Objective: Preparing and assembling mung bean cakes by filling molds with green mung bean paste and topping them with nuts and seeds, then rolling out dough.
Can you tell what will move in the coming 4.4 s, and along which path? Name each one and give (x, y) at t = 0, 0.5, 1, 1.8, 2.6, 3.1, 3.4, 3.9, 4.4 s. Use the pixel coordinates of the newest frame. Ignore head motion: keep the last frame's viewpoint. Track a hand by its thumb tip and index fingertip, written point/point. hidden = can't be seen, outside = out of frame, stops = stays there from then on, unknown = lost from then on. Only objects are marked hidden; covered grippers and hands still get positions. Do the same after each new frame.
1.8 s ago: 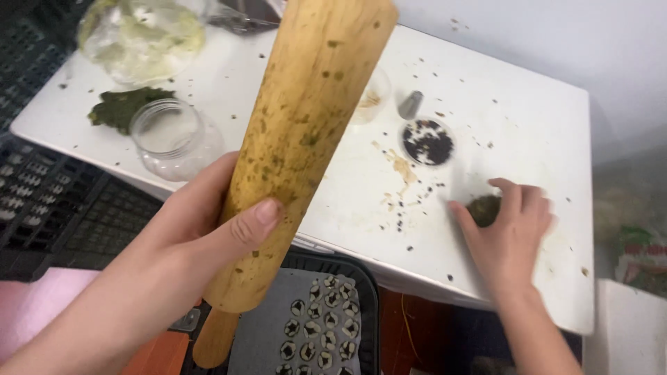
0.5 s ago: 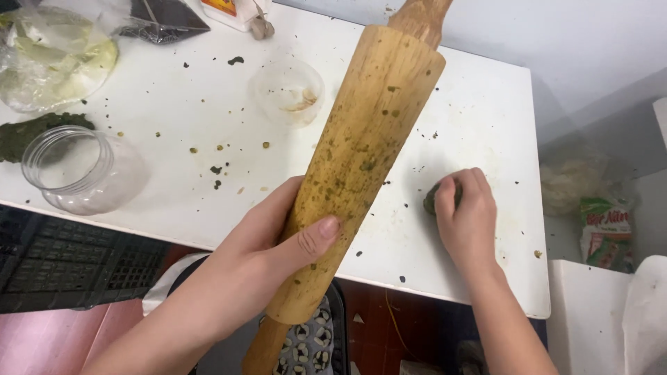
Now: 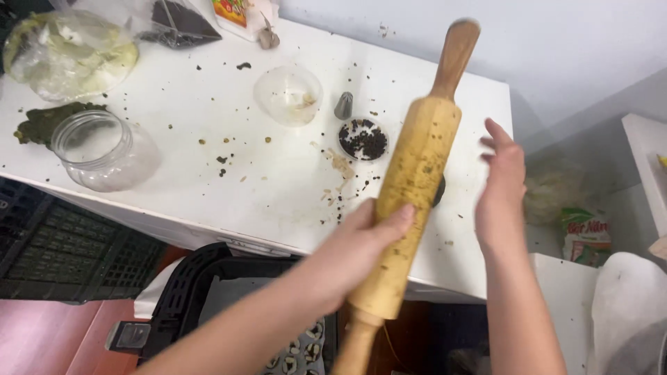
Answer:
wooden rolling pin: (409, 204) (452, 186) (427, 177) (434, 187) (412, 174) (448, 192) (433, 190) (438, 201) (443, 192)
left hand: (414, 212)/(415, 221) (442, 286)/(422, 268) (468, 251)/(445, 190) (450, 249)/(453, 203) (424, 233)/(428, 190) (394, 207)/(423, 175) (404, 195)/(427, 171) (432, 186)/(419, 179) (441, 157)/(432, 125)
right hand: (488, 147)/(474, 131) (463, 111)/(476, 111) (428, 125)/(454, 116) (444, 139)/(456, 133) (416, 128)/(433, 120) (503, 166)/(523, 171) (480, 179)/(486, 172) (469, 186)/(468, 189) (473, 173)/(472, 143)

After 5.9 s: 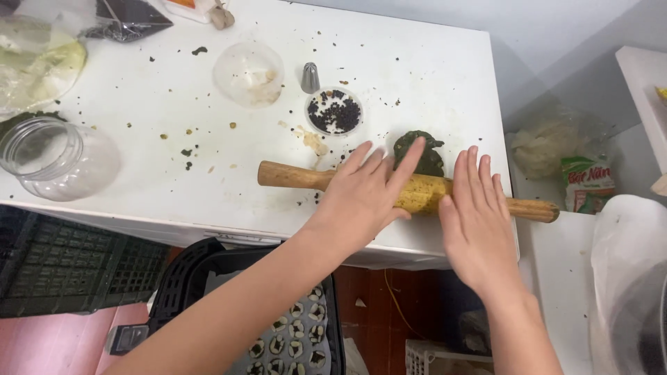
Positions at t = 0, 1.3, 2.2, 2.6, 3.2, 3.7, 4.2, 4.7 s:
wooden rolling pin: (415, 193) (414, 163) (405, 172) (410, 169) (402, 181) (402, 202) (409, 158) (408, 154)
left hand: (407, 215)/(413, 142) (301, 130)/(299, 133) (287, 144)/(293, 132) (292, 143)/(300, 134) (286, 152)/(288, 151) (286, 168)/(286, 171) (293, 128)/(295, 131) (292, 127)/(296, 134)
right hand: (452, 194)/(467, 151) (510, 153)/(498, 123) (501, 161)/(496, 147) (506, 159)/(505, 147) (510, 175)/(507, 163) (511, 192)/(511, 183) (506, 145)/(507, 132) (504, 140)/(505, 130)

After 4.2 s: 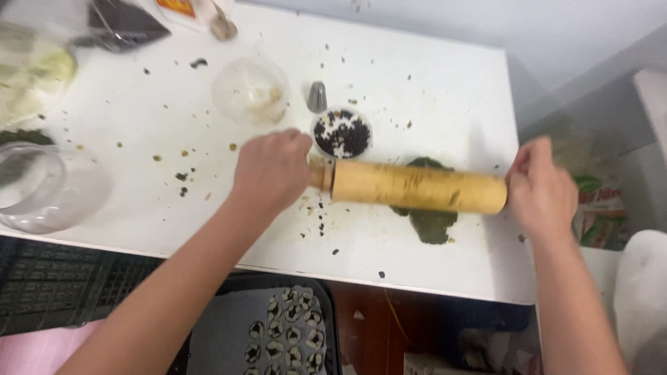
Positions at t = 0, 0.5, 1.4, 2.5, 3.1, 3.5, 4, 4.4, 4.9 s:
wooden rolling pin: (419, 187) (417, 182) (412, 205) (412, 244) (409, 198) (413, 187) (411, 171) (417, 163) (415, 185)
left hand: (296, 154)/(298, 158) (295, 152)/(299, 159) (294, 172)/(294, 173) (283, 216)/(285, 219) (287, 175)/(288, 175) (292, 165)/(294, 165) (295, 156)/(295, 159) (301, 145)/(301, 149) (296, 164)/(299, 162)
right hand: (520, 174)/(521, 160) (517, 167)/(518, 156) (520, 189)/(521, 181) (520, 230)/(524, 222) (515, 176)/(519, 167) (514, 164)/(514, 156) (513, 146)/(516, 140) (516, 135)/(520, 129) (518, 161)/(517, 153)

